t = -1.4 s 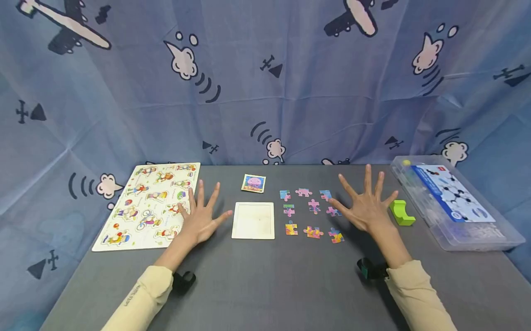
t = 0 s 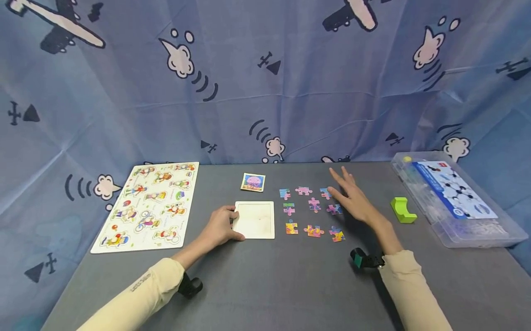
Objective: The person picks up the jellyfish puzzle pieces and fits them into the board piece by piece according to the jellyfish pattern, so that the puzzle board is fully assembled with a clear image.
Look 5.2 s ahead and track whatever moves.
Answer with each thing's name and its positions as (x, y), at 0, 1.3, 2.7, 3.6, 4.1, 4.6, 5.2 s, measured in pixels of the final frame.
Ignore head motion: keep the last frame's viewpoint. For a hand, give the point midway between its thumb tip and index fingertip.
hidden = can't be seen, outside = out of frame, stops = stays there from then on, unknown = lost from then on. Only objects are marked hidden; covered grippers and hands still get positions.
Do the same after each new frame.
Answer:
blue and pink corner puzzle piece: (285, 194) (285, 194) (283, 193) (276, 200) (268, 204) (258, 205) (249, 209)
right hand: (339, 179) (305, 189) (294, 191) (289, 196) (280, 200) (271, 201) (261, 205)

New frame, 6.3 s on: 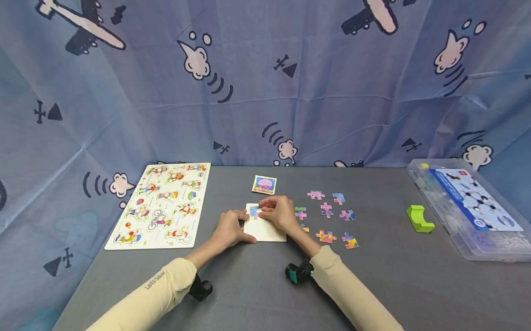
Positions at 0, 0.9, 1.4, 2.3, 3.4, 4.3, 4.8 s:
right hand: (268, 210) (267, 209) (278, 200) (308, 192) (329, 193) stops

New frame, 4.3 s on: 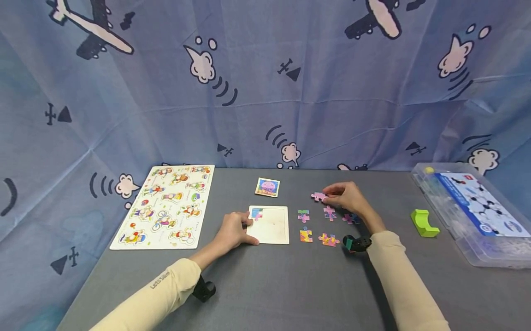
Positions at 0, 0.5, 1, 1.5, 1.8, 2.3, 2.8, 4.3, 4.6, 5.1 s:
pink edge puzzle piece: (319, 197) (317, 197) (311, 199) (303, 202) (298, 202) (288, 207) (280, 209) (267, 213) stops
right hand: (332, 197) (330, 196) (325, 199) (316, 201) (311, 202) (300, 206) (293, 208) (279, 213) stops

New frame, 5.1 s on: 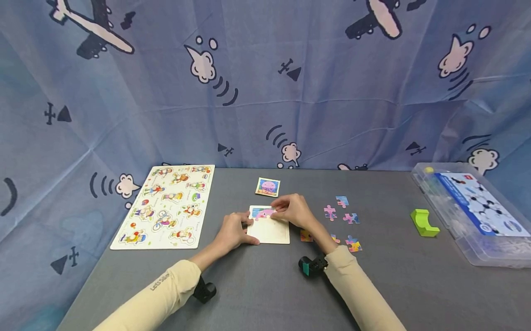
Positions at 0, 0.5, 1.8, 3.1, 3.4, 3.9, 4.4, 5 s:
blue and pink corner puzzle piece: (342, 200) (342, 200) hidden (343, 200) (344, 200) (346, 202) (342, 202) (330, 205)
right hand: (281, 211) (287, 203) (344, 196) (355, 198) (358, 198) (362, 200) (356, 201) (343, 203)

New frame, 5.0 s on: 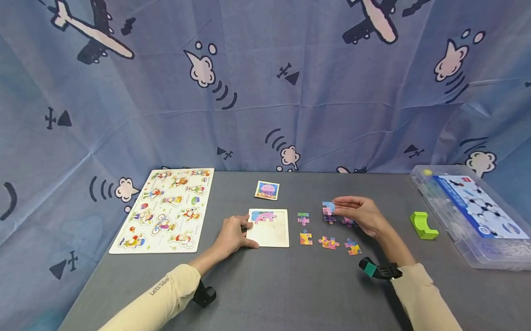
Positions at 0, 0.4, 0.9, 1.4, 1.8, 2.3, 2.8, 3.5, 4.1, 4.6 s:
blue and pink corner puzzle piece: (329, 208) (319, 210) (310, 211) (299, 212) (289, 212) (280, 215) stops
right hand: (342, 206) (333, 208) (324, 209) (313, 209) (303, 210) (293, 213) (291, 215) (289, 214) (304, 205) (328, 205)

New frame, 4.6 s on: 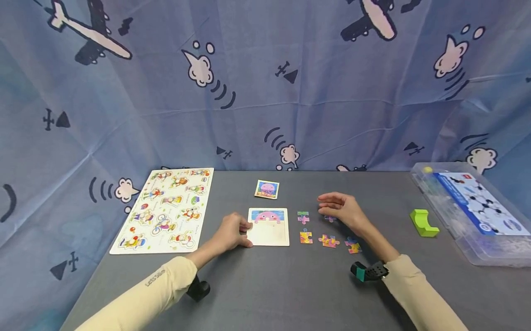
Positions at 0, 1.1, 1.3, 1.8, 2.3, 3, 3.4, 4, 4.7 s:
green and pink puzzle piece: (303, 217) (304, 215) (304, 214) (304, 214) (305, 214) (307, 213) (304, 213) (292, 215) (272, 219)
right hand: (328, 204) (318, 209) (315, 212) (315, 214) (317, 214) (320, 211) (318, 211) (304, 213) (286, 216)

